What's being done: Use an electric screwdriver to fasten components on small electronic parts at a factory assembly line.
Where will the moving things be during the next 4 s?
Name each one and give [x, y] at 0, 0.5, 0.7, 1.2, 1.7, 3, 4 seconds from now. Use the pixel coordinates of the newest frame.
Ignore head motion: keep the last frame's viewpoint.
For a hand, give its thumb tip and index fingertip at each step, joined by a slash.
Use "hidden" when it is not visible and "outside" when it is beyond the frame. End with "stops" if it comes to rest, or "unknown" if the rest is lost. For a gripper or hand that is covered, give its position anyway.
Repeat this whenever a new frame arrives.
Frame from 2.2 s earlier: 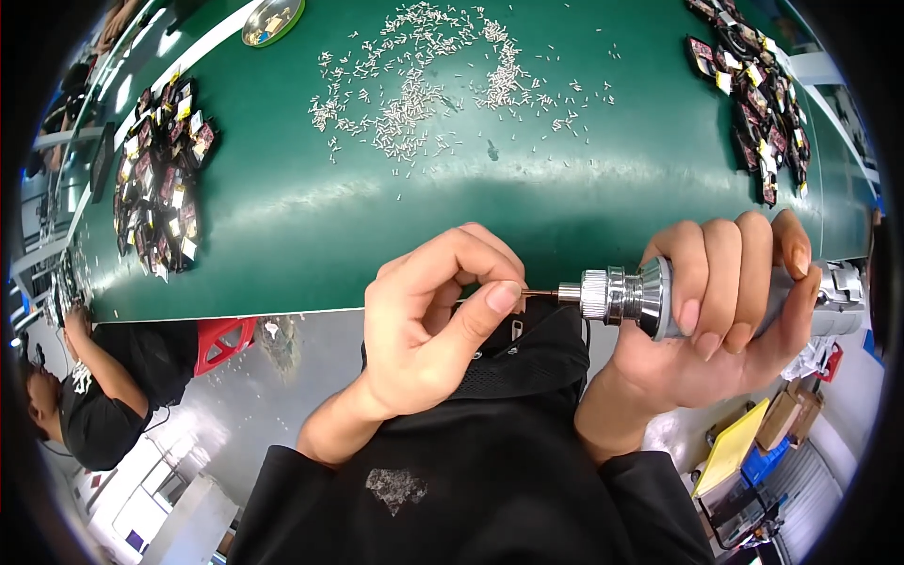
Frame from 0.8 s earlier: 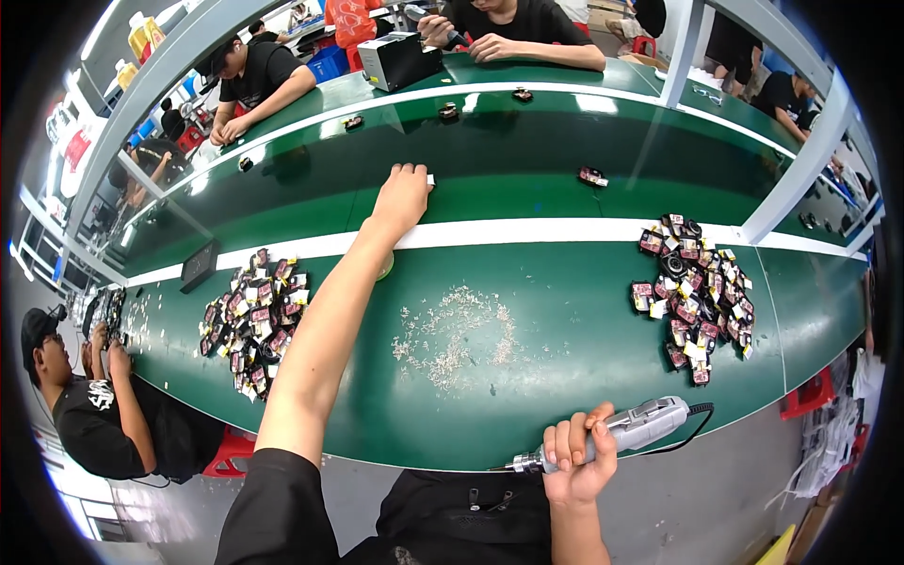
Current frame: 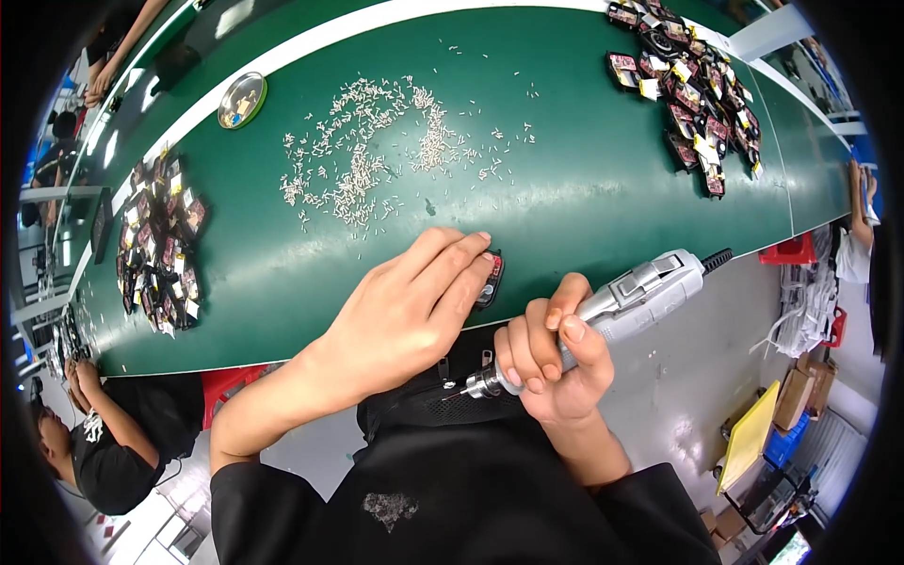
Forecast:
silver electric screwdriver: [593, 319] [575, 322] [619, 320] [641, 270] [621, 236] [641, 255] [644, 252]
black case with red circuit board: [487, 278] [503, 282] [501, 290] [504, 294] [500, 284] hidden hidden
left hand: [456, 294]/[487, 259] [463, 311]/[489, 271] [463, 317]/[487, 276] [459, 317]/[489, 274] [459, 314]/[489, 267] [278, 152]/[280, 133] [320, 207]/[319, 204]
right hand: [569, 317]/[561, 321] [528, 317]/[523, 316] [611, 325]/[595, 314] [717, 231]/[660, 225] [620, 191]/[585, 215] [655, 224]/[642, 229] [654, 215]/[638, 218]

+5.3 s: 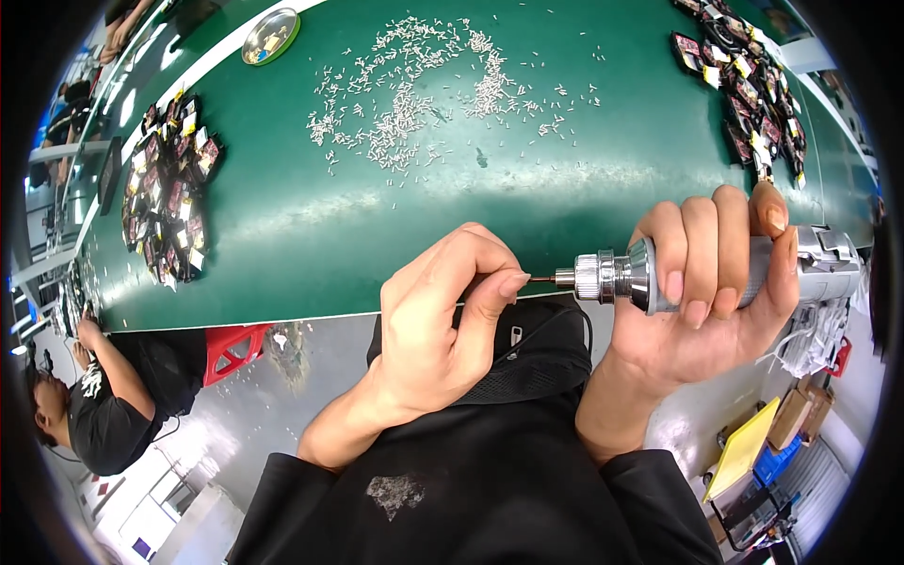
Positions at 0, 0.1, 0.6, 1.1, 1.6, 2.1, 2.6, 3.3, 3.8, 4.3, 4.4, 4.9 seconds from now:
silver electric screwdriver: [720, 271] [722, 265] [725, 234] [703, 239] [708, 260] [663, 307] [633, 312] [682, 315] [712, 267] [698, 261] [700, 262] [691, 251]
black case with red circuit board: outside outside outside outside [567, 90] [537, 257] [539, 261] [544, 260] [537, 252] stops
left hand: [515, 264]/[507, 280] [522, 264]/[513, 276] [390, 92]/[390, 96] outside [512, 181]/[554, 110] [514, 312]/[537, 240] [499, 269]/[522, 245] [492, 295]/[529, 255] [488, 297]/[527, 252] stops
right hand: [800, 243]/[782, 228] [793, 235]/[775, 221] [754, 200]/[743, 196] [699, 217]/[685, 221] [697, 255]/[681, 257] [655, 302]/[645, 303] [615, 311]/[607, 311] [714, 307]/[687, 301] [805, 245]/[758, 227] [792, 240]/[746, 228] [792, 238]/[745, 232] [791, 227]/[743, 222]

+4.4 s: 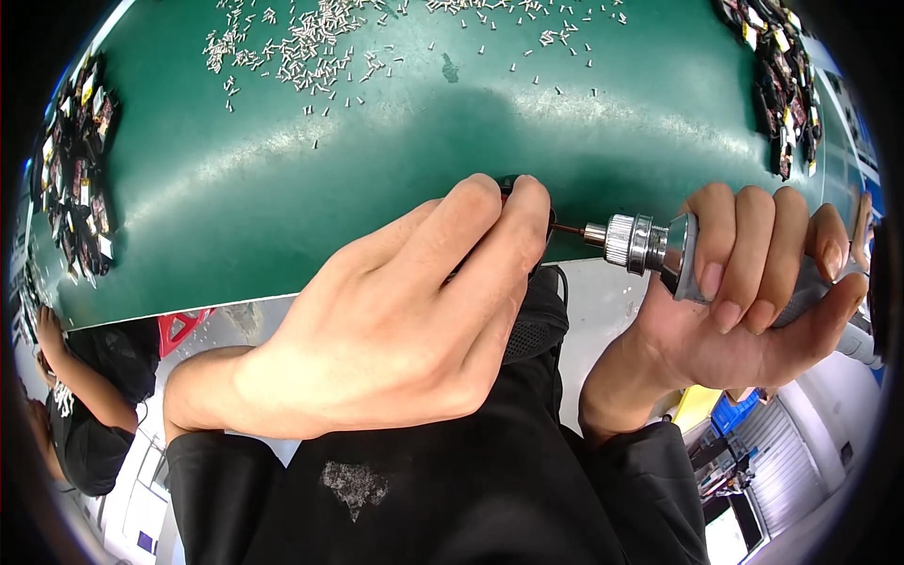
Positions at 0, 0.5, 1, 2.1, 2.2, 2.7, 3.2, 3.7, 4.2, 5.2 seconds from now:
silver electric screwdriver: [759, 273] [756, 260] [808, 287] [738, 232] [738, 229] [755, 254] [783, 330] [798, 335] [795, 315] [739, 312]
black case with red circuit board: [731, 4] [731, 4] [731, 4] [731, 4] [731, 4] [731, 4] [731, 4] [731, 4] [731, 4] [694, 205]
left hand: [455, 272]/[515, 216] [454, 276]/[520, 212] [452, 271]/[510, 206] [211, 8]/outside [212, 7]/outside [321, 104]/[306, 111] [574, 289]/[572, 285] [573, 278]/[577, 274] [683, 210]/[713, 189] [647, 194]/[693, 170]

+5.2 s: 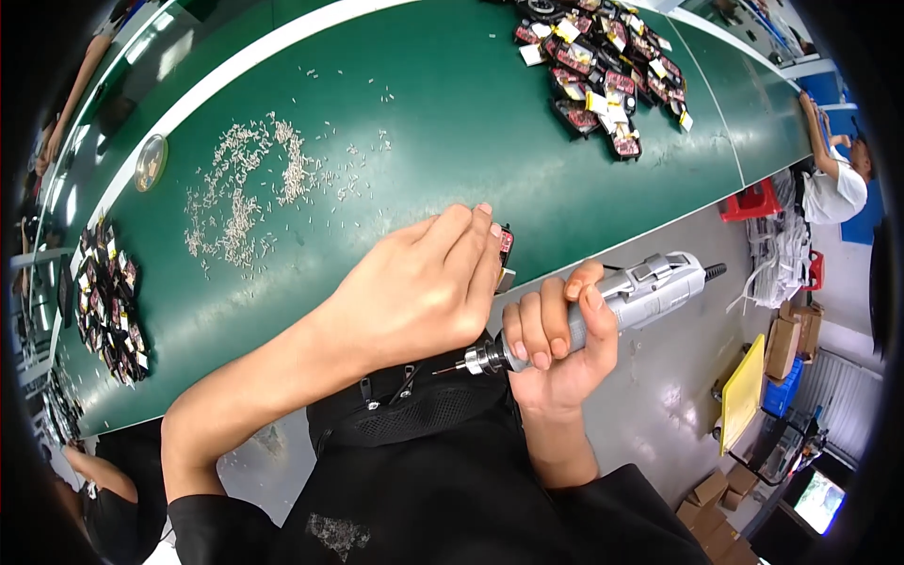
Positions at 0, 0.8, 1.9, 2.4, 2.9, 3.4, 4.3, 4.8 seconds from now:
silver electric screwdriver: [593, 314] [613, 323] [570, 325] [561, 309] [637, 219] [602, 192] [550, 217] [541, 209]
black case with red circuit board: [503, 247] [486, 60] [453, 18] stops
black case with red circuit board: hidden hidden [481, 214] [484, 249] [487, 255] [492, 257] [77, 333] hidden
left hand: [464, 258]/[488, 221] [461, 80]/[470, 60] [452, 223]/[474, 196] [440, 288]/[466, 236] [430, 287]/[465, 239] [435, 283]/[470, 235] [89, 327]/[75, 313] [180, 191]/[175, 177]
right hand: [593, 288]/[579, 294] [597, 306]/[587, 309] [545, 310]/[537, 309] [522, 299]/[513, 299] [759, 181]/[687, 173] [689, 136]/[627, 159] [575, 181]/[552, 186] [548, 185]/[529, 192]

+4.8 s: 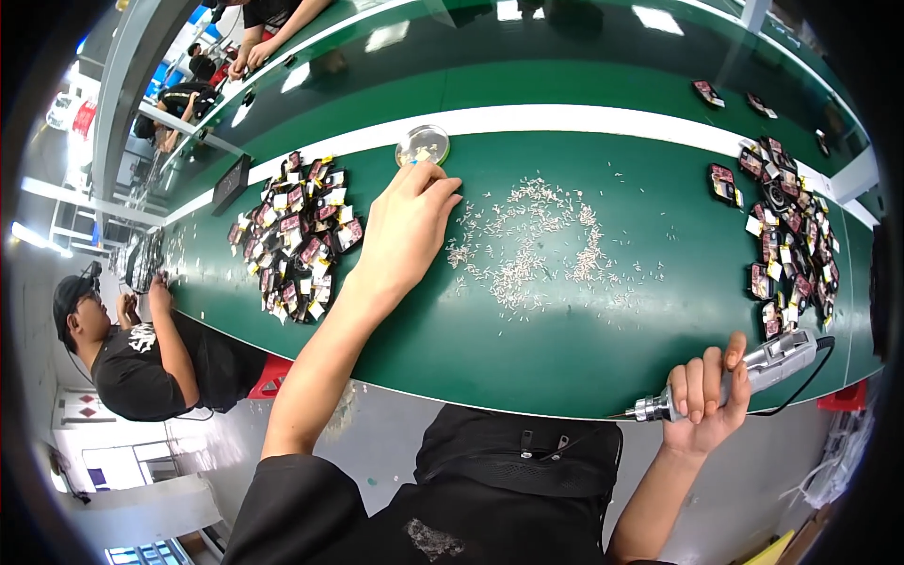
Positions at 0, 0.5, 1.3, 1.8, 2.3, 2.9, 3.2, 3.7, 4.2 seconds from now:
silver electric screwdriver: [734, 376] [737, 383] [745, 442] [770, 448] [771, 478] [756, 475] [724, 455] [703, 452] [716, 448]
black case with red circuit board: [759, 280] [759, 280] [759, 280] [759, 280] [765, 280] [756, 287] [711, 353] [689, 392] [687, 388]
left hand: [453, 198]/[454, 183] [501, 262]/[500, 263] [622, 415]/[619, 421] [659, 431]/[664, 420] [757, 278]/[750, 259] [748, 257]/[755, 256] [700, 339]/[711, 329] [648, 405]/[683, 382] [648, 409]/[681, 381]
right hand: [746, 362]/[733, 361] [743, 374]/[730, 371] [802, 433]/[791, 428] [802, 439]/[799, 433] [792, 467]/[784, 465] [772, 464]/[767, 460] [720, 445]/[716, 444] [674, 435]/[674, 426] [676, 446]/[679, 437]

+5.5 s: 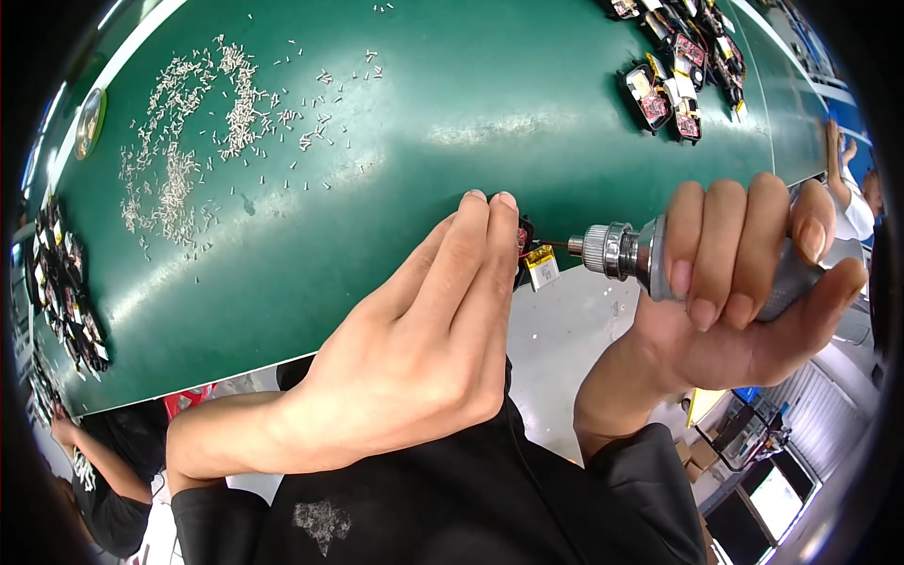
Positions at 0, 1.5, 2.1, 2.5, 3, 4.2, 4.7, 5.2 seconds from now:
silver electric screwdriver: [734, 260] [621, 215] [595, 226] [606, 226] [603, 241] [477, 440] [548, 273] [552, 274]
black case with red circuit board: [525, 247] [36, 339] hidden hidden hidden hidden hidden hidden
black case with red circuit board: outside outside outside outside outside outside outside [169, 29]
left hand: [441, 308]/[482, 240] [49, 332]/[37, 321] [123, 187]/[118, 173] [124, 181]/[124, 169] [113, 193]/[105, 195] [270, 379]/[283, 366] unknown
right hand: [864, 286]/[813, 257] [660, 165]/[628, 175] [615, 189]/[588, 198] [617, 184]/[588, 196] [606, 190]/[584, 204] [752, 466]/[638, 487] [572, 212]/[543, 222] [533, 234]/[510, 247]

